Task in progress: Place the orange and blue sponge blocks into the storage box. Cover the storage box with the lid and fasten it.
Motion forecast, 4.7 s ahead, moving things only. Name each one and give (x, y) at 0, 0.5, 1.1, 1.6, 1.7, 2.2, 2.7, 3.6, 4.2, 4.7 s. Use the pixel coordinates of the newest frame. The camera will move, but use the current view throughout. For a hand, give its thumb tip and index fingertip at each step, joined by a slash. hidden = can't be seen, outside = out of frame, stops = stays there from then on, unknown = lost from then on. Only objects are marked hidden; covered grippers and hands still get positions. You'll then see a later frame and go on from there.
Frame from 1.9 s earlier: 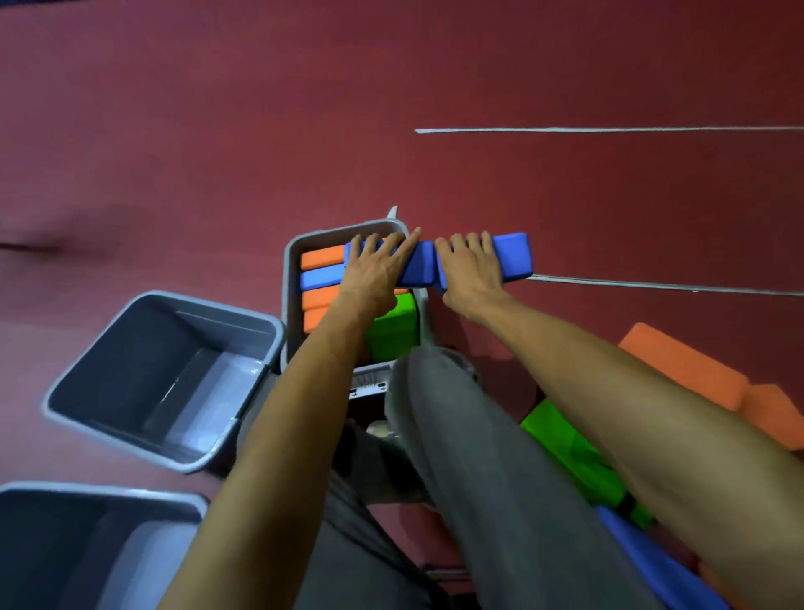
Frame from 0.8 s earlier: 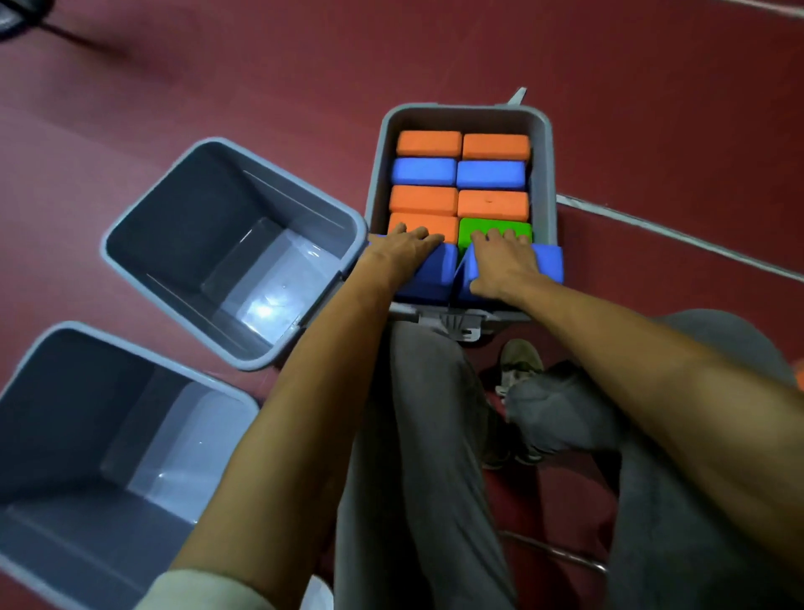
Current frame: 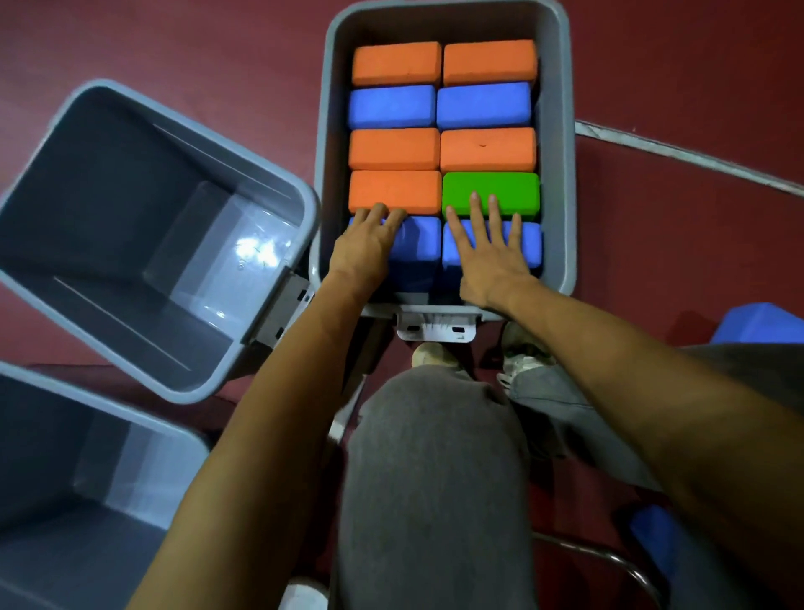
left hand: (372, 253)/(395, 218) (404, 267)/(397, 222) (313, 296)/(283, 232) outside/(88, 597) outside outside outside outside outside outside
right hand: (467, 285)/(456, 209) (464, 279)/(458, 205) (341, 312)/(330, 224) outside/(126, 573) outside outside outside outside outside outside

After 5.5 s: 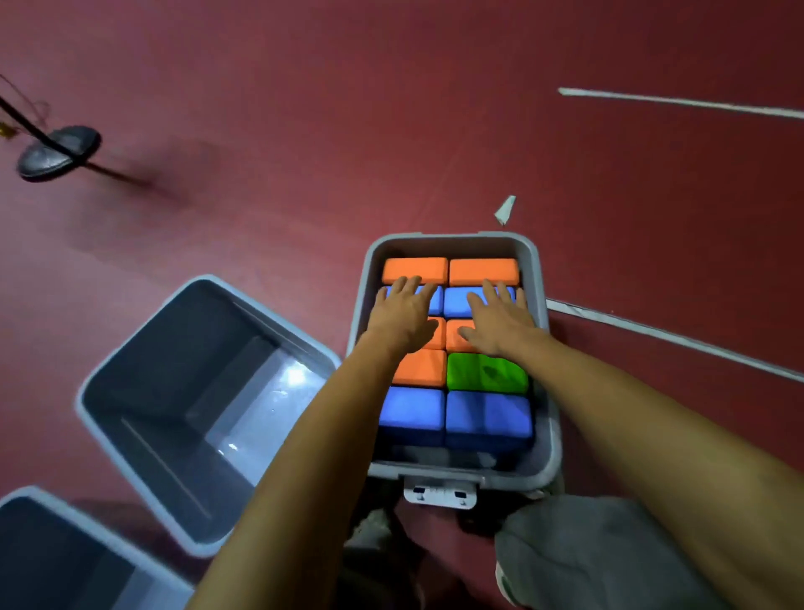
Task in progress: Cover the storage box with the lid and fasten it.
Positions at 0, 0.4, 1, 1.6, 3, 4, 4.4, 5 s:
left hand: (433, 322)/(430, 281) (435, 285)/(426, 261) (435, 296)/(425, 272) (432, 337)/(426, 311) (435, 382)/(424, 351) (435, 380)/(425, 350) (435, 379)/(426, 348) (435, 366)/(425, 333)
right hand: (459, 327)/(472, 291) (449, 285)/(469, 260) (452, 293)/(472, 267) (460, 334)/(487, 304) (450, 381)/(478, 348) (460, 371)/(473, 344) (459, 372)/(473, 343) (447, 376)/(456, 345)

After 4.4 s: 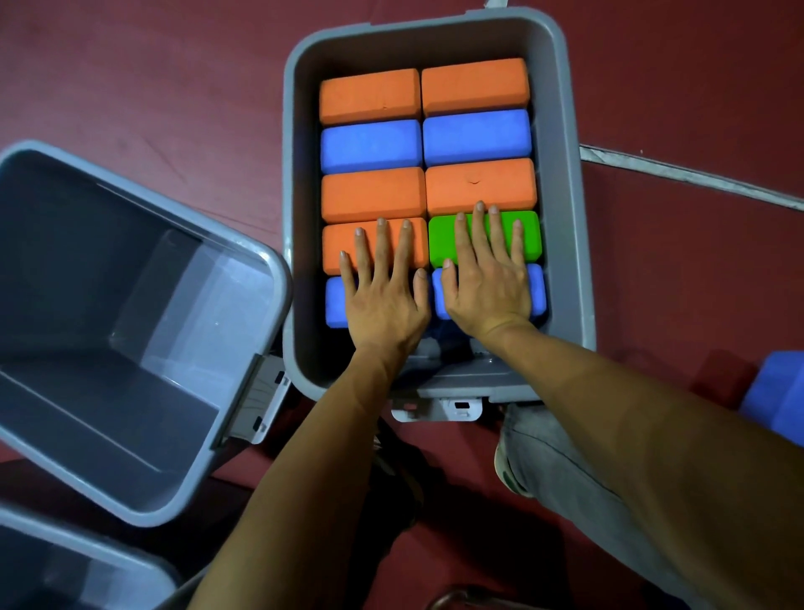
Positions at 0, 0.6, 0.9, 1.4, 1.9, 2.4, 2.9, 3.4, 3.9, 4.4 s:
white plastic box lid: hidden hidden hidden (314, 561) (314, 561) (314, 561) outside outside outside outside
left hand: (417, 273)/(400, 230) (417, 258)/(398, 209) (366, 300)/(345, 231) outside outside outside outside outside outside outside
right hand: (451, 260)/(469, 216) (435, 271)/(446, 222) (411, 304)/(403, 244) outside outside outside outside outside outside outside

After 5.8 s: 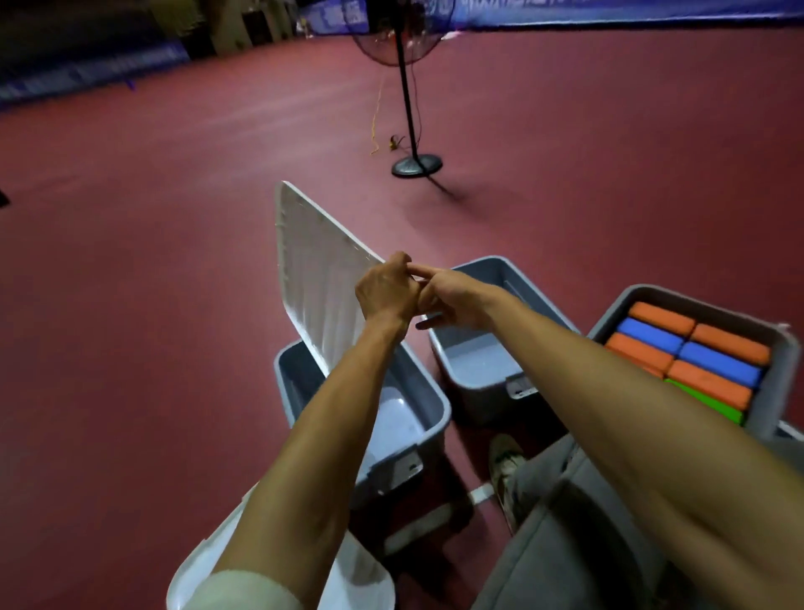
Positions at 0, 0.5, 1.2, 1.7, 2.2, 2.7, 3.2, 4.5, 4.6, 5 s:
white plastic box lid: (337, 287) (530, 212) outside outside (747, 321) (689, 374) (682, 374) (704, 382) stops
gray storage box: (691, 367) (691, 367) (691, 367) (691, 367) (691, 367) (691, 367) (691, 367) (702, 400) stops
left hand: (410, 272)/(407, 268) (597, 218)/(614, 208) (789, 256)/(774, 230) (667, 283)/(642, 277) (624, 320)/(606, 323) (585, 362)/(569, 363) (577, 372)/(566, 369) (598, 395)/(583, 392) stops
right hand: (429, 311)/(395, 271) (609, 249)/(588, 245) outside outside (766, 429)/(772, 427) (713, 462)/(713, 467) (704, 462)/(708, 485) (757, 475)/(752, 498) stops

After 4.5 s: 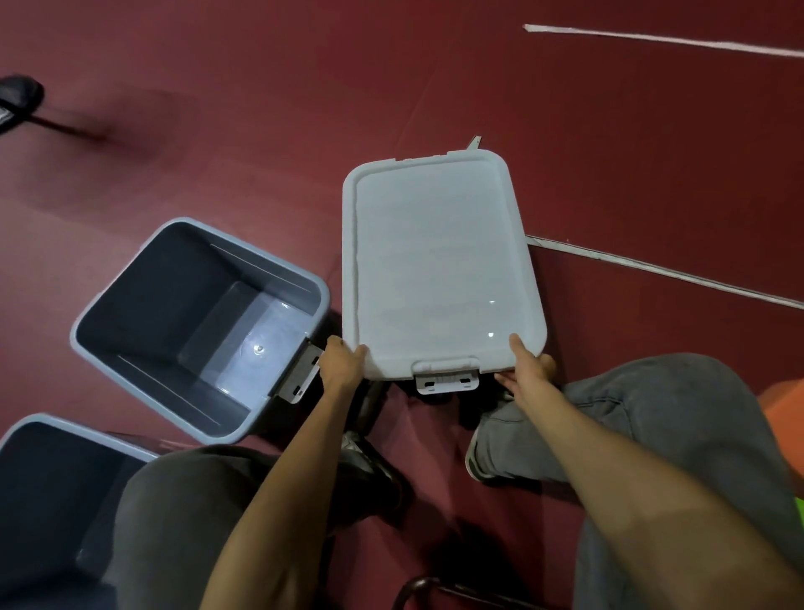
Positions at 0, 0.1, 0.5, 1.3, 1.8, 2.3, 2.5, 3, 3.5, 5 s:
left hand: (362, 348)/(349, 352) (361, 348)/(347, 352) (362, 346)/(346, 347) (419, 368)/(409, 342) (428, 407)/(435, 361) (432, 405)/(435, 361) (430, 403)/(434, 359) (429, 401)/(433, 353) (428, 404)/(432, 355) (414, 224)/(409, 200)
right hand: (510, 336)/(515, 352) (508, 334)/(515, 352) (508, 335)/(515, 352) (505, 325)/(498, 351) (463, 357)/(453, 373) (458, 358)/(457, 374) (447, 364)/(454, 372) (449, 362)/(451, 365) (444, 356)/(447, 357) (425, 225)/(435, 199)

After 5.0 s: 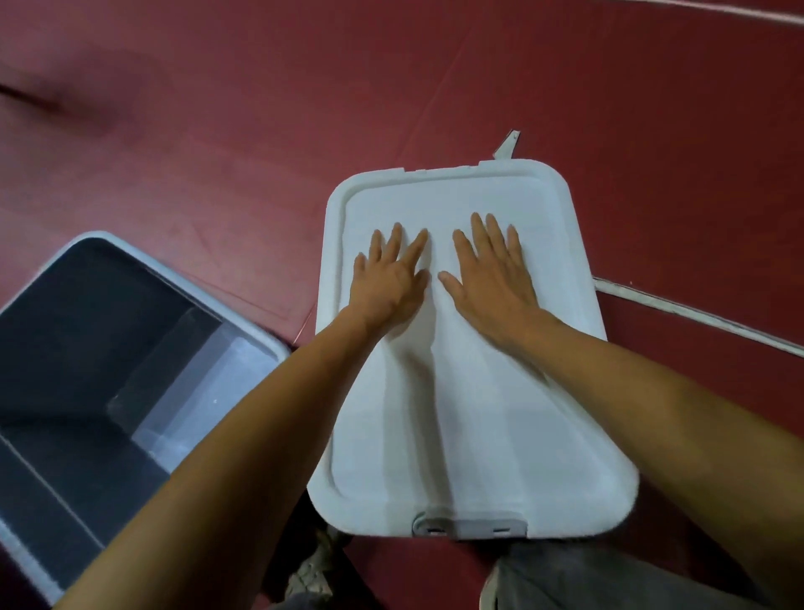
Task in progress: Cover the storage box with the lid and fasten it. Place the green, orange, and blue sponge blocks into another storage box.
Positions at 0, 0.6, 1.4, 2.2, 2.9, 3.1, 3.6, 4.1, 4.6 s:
white plastic box lid: (459, 352) (459, 311) (456, 310) (475, 348) stops
left hand: (427, 267)/(421, 229) (427, 172)/(425, 157) (432, 176)/(424, 177) (470, 206)/(470, 144) unknown
right hand: (443, 271)/(461, 230) (439, 163)/(450, 167) (434, 142)/(447, 159) (485, 199)/(500, 141) unknown

